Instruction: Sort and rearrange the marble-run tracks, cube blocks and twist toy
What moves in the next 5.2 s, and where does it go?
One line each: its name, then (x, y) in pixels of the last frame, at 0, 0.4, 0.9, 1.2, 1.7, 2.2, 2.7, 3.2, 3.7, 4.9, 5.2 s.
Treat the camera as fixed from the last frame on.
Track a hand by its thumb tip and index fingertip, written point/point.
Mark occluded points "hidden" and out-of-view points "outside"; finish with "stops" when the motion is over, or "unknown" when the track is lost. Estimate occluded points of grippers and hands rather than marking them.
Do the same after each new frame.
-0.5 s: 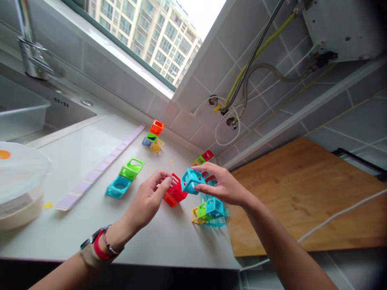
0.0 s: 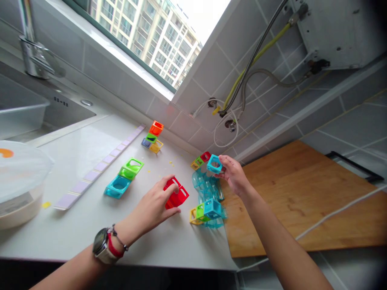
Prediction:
blue cube block: (215, 164) (210, 168) (195, 182) (180, 180) (168, 173) (187, 168) (191, 166) stops
large red cube block: (177, 192) (174, 191) (181, 208) (181, 211) (181, 209) (180, 209) (179, 198) (183, 187) (189, 198) (214, 193) (223, 203)
large orange cube block: (169, 202) (168, 202) (172, 216) (171, 218) (171, 217) (171, 218) (170, 207) (171, 200) (168, 202) (164, 206) (165, 207)
left hand: (177, 207)/(178, 194) (176, 202)/(176, 194) (182, 222)/(189, 211) (181, 229)/(188, 216) (181, 228)/(187, 214) (180, 227)/(185, 215) (173, 213)/(182, 190) (180, 205)/(178, 174) (182, 202)/(177, 185) (177, 190)/(174, 185) (177, 190)/(174, 185)
right hand: (220, 157)/(216, 160) (217, 159)/(213, 164) (189, 181)/(199, 180) (172, 179)/(181, 174) (165, 181)/(165, 170) (186, 164)/(189, 162) (194, 167)/(194, 169) (179, 196)/(181, 172) (187, 200)/(184, 186) (206, 194)/(202, 184) (218, 207)/(213, 192)

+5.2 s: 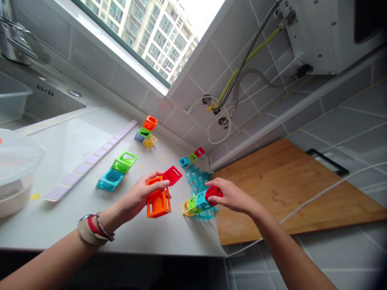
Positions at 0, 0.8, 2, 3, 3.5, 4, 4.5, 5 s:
small red cube block: (172, 176) (175, 181) (155, 116) stops
large orange cube block: (158, 198) (155, 206) (162, 185) (140, 148) (110, 173) (115, 173) stops
medium orange cube block: hidden hidden hidden (169, 199) (171, 207) (171, 208) (164, 202) (170, 200)
left hand: (170, 182)/(167, 178) (172, 189)/(172, 181) (166, 177)/(154, 164) (175, 194)/(169, 195) (174, 202)/(176, 197) (174, 203)/(172, 201) (171, 204)/(172, 203) (171, 201)/(171, 198)
right hand: (209, 198)/(204, 186) (178, 191)/(169, 176) (147, 167)/(161, 170) (138, 151)/(145, 145) (110, 180)/(105, 166) (127, 177)/(105, 163) (171, 204)/(162, 198) (179, 223)/(174, 217)

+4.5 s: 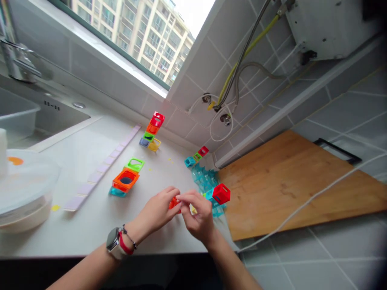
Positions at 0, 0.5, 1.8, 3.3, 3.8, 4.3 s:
medium orange cube block: (174, 202) (179, 199) (183, 204) (199, 218) (197, 216) (199, 219)
left hand: (182, 204)/(182, 203) (182, 201)/(180, 198) (175, 215)/(180, 205) (185, 261)/(189, 263) outside (163, 258)/(178, 242)
right hand: (182, 205)/(173, 199) (191, 222)/(185, 216) (190, 212)/(190, 209) (198, 226)/(206, 238) (197, 221)/(201, 233) (200, 227)/(205, 235)

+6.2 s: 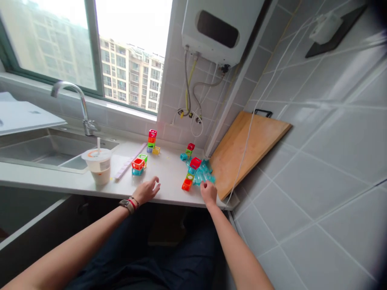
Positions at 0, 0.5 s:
right hand: (202, 183)/(201, 188) (196, 179)/(200, 176)

